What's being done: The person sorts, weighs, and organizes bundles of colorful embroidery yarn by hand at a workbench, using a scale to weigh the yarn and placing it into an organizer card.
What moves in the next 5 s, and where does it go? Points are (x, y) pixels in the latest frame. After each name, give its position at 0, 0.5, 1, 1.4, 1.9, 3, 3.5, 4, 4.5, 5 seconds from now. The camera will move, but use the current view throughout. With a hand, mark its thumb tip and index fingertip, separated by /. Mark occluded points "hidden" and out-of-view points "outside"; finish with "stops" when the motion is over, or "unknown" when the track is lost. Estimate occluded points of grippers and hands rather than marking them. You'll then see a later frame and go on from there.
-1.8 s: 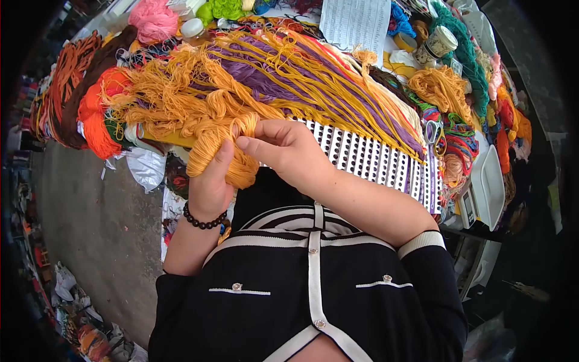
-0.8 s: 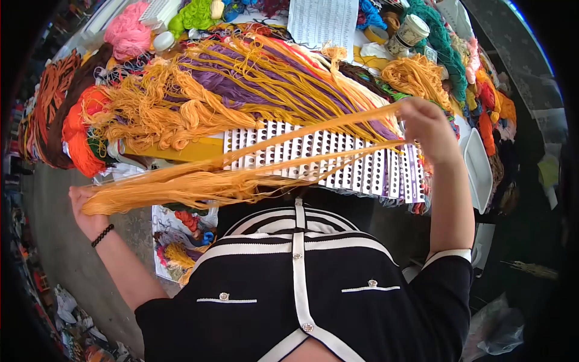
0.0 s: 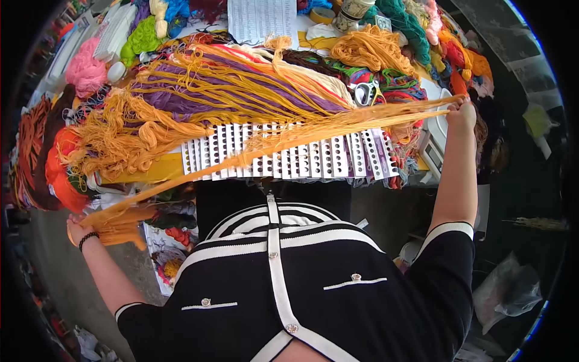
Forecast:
large orange yarn skein: (113, 224) (127, 225) (136, 242) (152, 218) (152, 220) (159, 224) (159, 224) (159, 210) (172, 192) (164, 190)
thin orange yarn bundle: (362, 118) (388, 127) (458, 93) (491, 102) (477, 134) (456, 142) (456, 142) (441, 113) (288, 146) (276, 142)
left hand: (67, 220)/(71, 216) (75, 244)/(74, 238) (99, 232)/(102, 233) (102, 226)/(104, 223) (108, 216)/(112, 223) (123, 217)/(125, 223) (120, 216)/(124, 223) (122, 208)/(130, 190) (192, 190)/(191, 163) (181, 189)/(186, 166)

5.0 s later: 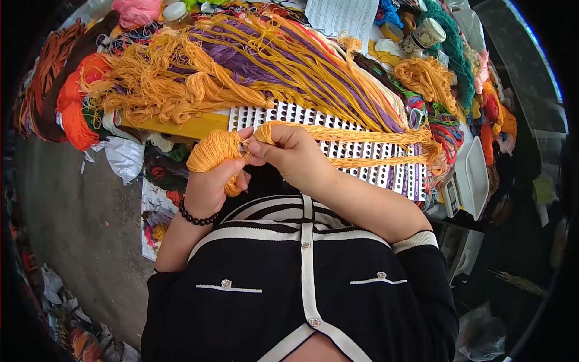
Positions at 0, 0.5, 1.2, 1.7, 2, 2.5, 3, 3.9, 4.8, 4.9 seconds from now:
large orange yarn skein: (215, 152) (213, 150) (173, 171) (227, 150) (217, 148) (243, 104) (245, 106) (242, 99) (210, 111) (233, 110)
thin orange yarn bundle: (362, 141) (361, 139) (393, 114) (389, 131) (385, 144) (383, 122) (384, 123) (388, 126) (260, 95) (277, 98)
white perforated organizer card: hidden hidden hidden hidden (280, 128) (284, 131) (288, 136) (285, 132) stops
left hand: (240, 156)/(248, 133) (234, 140)/(244, 134) (167, 159)/(196, 134) (275, 153)/(274, 161) (253, 145)/(259, 139) (274, 98)/(280, 103) (285, 105)/(281, 102) (272, 93)/(275, 82) (234, 104)/(235, 83) (266, 113)/(271, 91)
right hand: (252, 145)/(246, 148) (250, 142)/(248, 148) (327, 137)/(320, 125) (290, 155)/(287, 146) (438, 93)/(428, 92) (293, 108)/(294, 118) (287, 106)/(293, 116) (290, 108)/(287, 107) (285, 99)/(279, 102) (282, 102)/(274, 102)

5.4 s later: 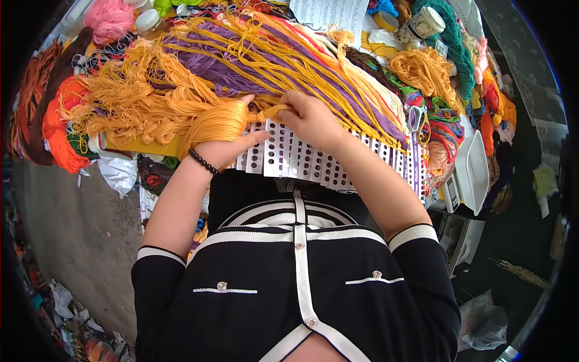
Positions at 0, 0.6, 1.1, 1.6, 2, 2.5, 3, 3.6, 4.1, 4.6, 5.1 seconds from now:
large orange yarn skein: (217, 125) (216, 124) (143, 152) (131, 217) (109, 228) (87, 239) (73, 245) (147, 206) (171, 185) (173, 184) (155, 193)
thin orange yarn bundle: (261, 115) (248, 118) (208, 109) hidden hidden hidden hidden hidden hidden hidden hidden
left hand: (267, 137)/(252, 98) (249, 128)/(247, 96) (128, 118)/(132, 100) (104, 245)/(141, 171) (148, 243)/(169, 230) (57, 273)/(64, 230) (38, 281)/(28, 243) (116, 203)/(136, 153) (181, 178)/(186, 157) (189, 176)/(192, 160) (84, 190)/(85, 201)
right hand: (279, 115)/(281, 112) (264, 125)/(262, 116) (263, 142)/(263, 122) (165, 254)/(157, 239) (181, 270)/(174, 266) (139, 184)/(137, 163) (162, 180)/(161, 163) (181, 179)/(184, 169) (200, 183)/(196, 174) (205, 174)/(201, 175) (377, 120)/(360, 129)

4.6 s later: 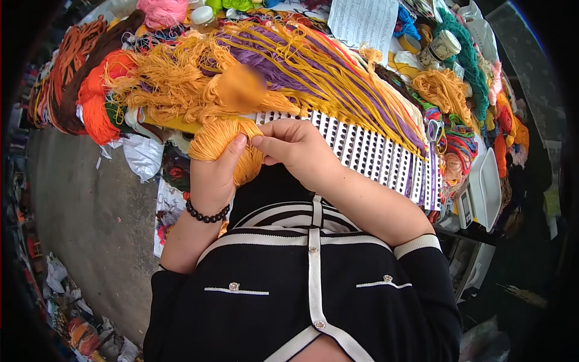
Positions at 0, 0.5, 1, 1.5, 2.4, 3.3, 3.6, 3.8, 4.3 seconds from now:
large orange yarn skein: (223, 145) (194, 161) (173, 169) (155, 181) (197, 161) (198, 168) (205, 168) (208, 166) (213, 163)
thin orange yarn bundle: hidden (332, 115) (404, 152) (486, 166) (507, 193) (487, 196) stops
left hand: (240, 139)/(244, 127) (124, 143)/(122, 152) (100, 160)/(100, 169) (123, 151)/(127, 146) (149, 134)/(150, 142) (153, 142)/(154, 151) (159, 138)/(160, 146) (163, 135)/(165, 140) (167, 129)/(173, 128)
right hand: (255, 140)/(250, 142) (403, 103)/(390, 111) (511, 158)/(509, 158) unknown

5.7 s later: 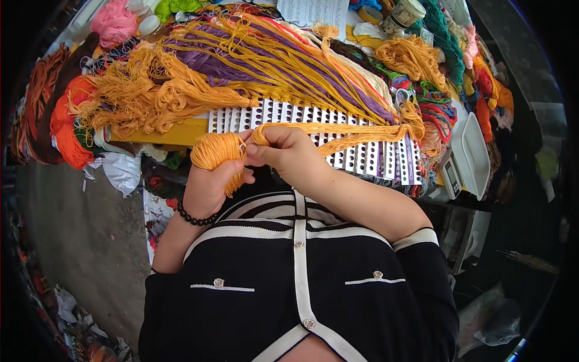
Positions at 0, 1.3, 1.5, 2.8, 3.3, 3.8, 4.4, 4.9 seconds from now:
large orange yarn skein: (217, 152) (173, 167) (151, 179) (210, 104) (228, 102) (226, 106) (225, 99) (196, 112)
thin orange yarn bundle: (353, 135) (378, 108) (446, 109) (395, 115) (377, 117) (375, 117) (369, 118) (248, 96)
left hand: (239, 159)/(247, 133) (138, 163)/(141, 141) (110, 176)/(111, 155) (236, 93)/(248, 91) (267, 101)/(266, 98) (256, 108)/(255, 101) (252, 92)/(255, 81) (203, 95)/(209, 77)
right hand: (249, 148)/(245, 153) (427, 82)/(413, 82) (500, 88)/(498, 80) (328, 80)/(330, 72) (280, 97)/(282, 110) (272, 107)/(280, 105) (276, 107)/(277, 104) (275, 105)/(279, 112)

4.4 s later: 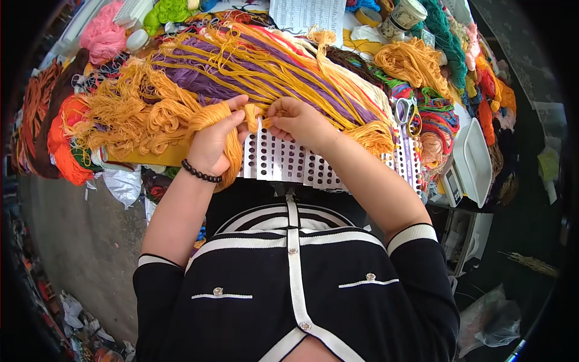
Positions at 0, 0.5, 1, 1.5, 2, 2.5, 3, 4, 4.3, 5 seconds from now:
large orange yarn skein: (215, 123) (186, 139) (211, 130) (214, 131) (215, 130) (145, 154) (184, 172) (186, 175) (183, 183) (155, 187)
thin orange yarn bundle: (366, 137) (239, 118) (251, 122) (254, 120) (242, 125) (193, 109) hidden hidden hidden hidden
thin orange yarn bundle: hidden hidden hidden hidden hidden hidden hidden hidden (215, 156) (372, 134)
left hand: (242, 114)/(245, 102) (192, 121)/(198, 100) (246, 126)/(249, 114) (261, 146)/(247, 107) (249, 139)/(244, 107) (122, 113)/(130, 103) (186, 164)/(209, 139) (204, 168)/(206, 156) (201, 171)/(202, 159) (71, 206)/(74, 216)
right hand: (269, 127)/(270, 122) (268, 125)/(272, 132) (258, 128)/(253, 129) (273, 118)/(277, 116) (257, 133)/(254, 123) (261, 134)/(259, 122) (205, 176)/(202, 172) (222, 165)/(217, 168) (224, 166)/(220, 170) (481, 118)/(476, 121)

